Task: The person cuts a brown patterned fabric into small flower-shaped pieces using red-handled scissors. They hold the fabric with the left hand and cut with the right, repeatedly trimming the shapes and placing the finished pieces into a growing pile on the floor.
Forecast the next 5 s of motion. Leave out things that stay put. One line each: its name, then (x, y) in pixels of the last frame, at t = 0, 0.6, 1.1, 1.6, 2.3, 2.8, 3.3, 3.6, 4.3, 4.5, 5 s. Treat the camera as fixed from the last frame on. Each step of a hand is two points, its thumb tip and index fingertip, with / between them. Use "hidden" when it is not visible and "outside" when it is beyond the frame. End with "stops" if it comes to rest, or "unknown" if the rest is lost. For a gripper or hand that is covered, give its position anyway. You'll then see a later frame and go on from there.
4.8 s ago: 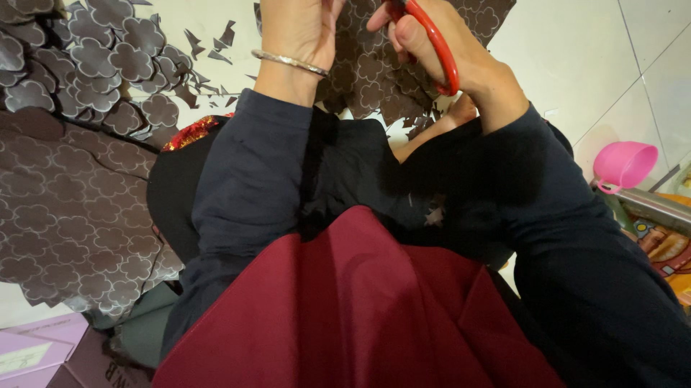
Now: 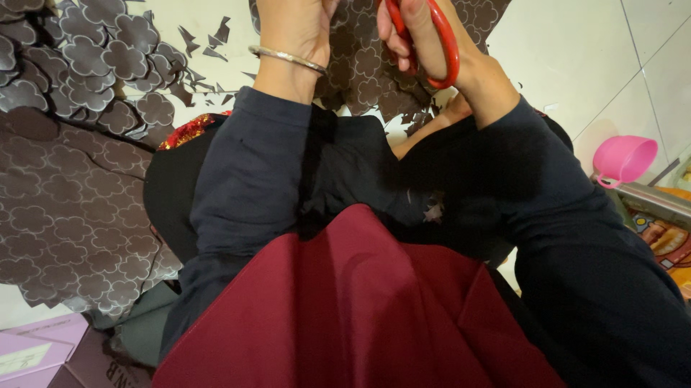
red-handled scissors: (419, 19) (423, 17) (432, 14) (454, 14) (461, 9) (417, 21) (410, 23) stops
right hand: (421, 10)/(389, 38) outside/(396, 40) outside/(395, 13) outside/(410, 8) outside/(413, 14) (405, 40)/(409, 48) (406, 49)/(398, 49) (408, 51)/(393, 53) (429, 48)/(390, 56) (432, 50)/(388, 59) (445, 49)/(399, 65)

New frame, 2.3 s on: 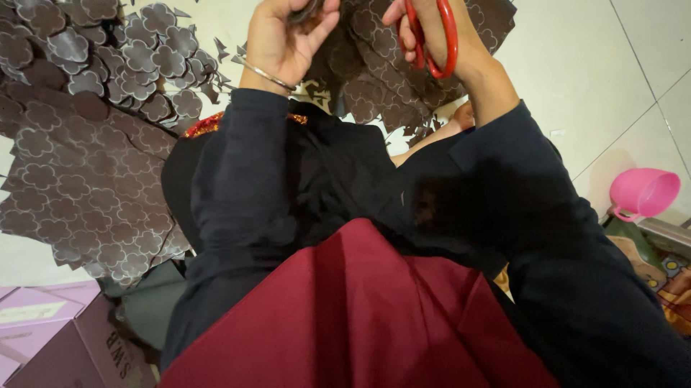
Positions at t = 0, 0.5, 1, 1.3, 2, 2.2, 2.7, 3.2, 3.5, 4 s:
red-handled scissors: (430, 19) (392, 29) (382, 29) (379, 27) (374, 26) (373, 27) (373, 27) (371, 26) (370, 22) (371, 21)
small brown patterned fabric piece: (306, 12) outside outside outside outside stops
right hand: outside/(392, 25) (379, 44)/(388, 54) (372, 48)/(378, 55) (369, 46)/(371, 56) (379, 40)/(368, 59) (380, 40)/(366, 61) (391, 39)/(375, 66) (394, 36)/(382, 66) (400, 28)/(387, 66) (400, 31)/(389, 65)

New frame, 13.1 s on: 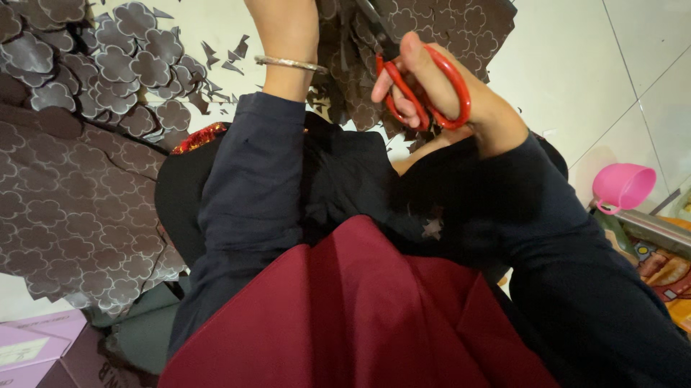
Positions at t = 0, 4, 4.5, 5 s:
red-handled scissors: (395, 56) (388, 32) (405, 22) (435, 25)
right hand: (417, 37)/(383, 102) (419, 36)/(393, 83) (423, 21)/(393, 59) (459, 30)/(389, 35)

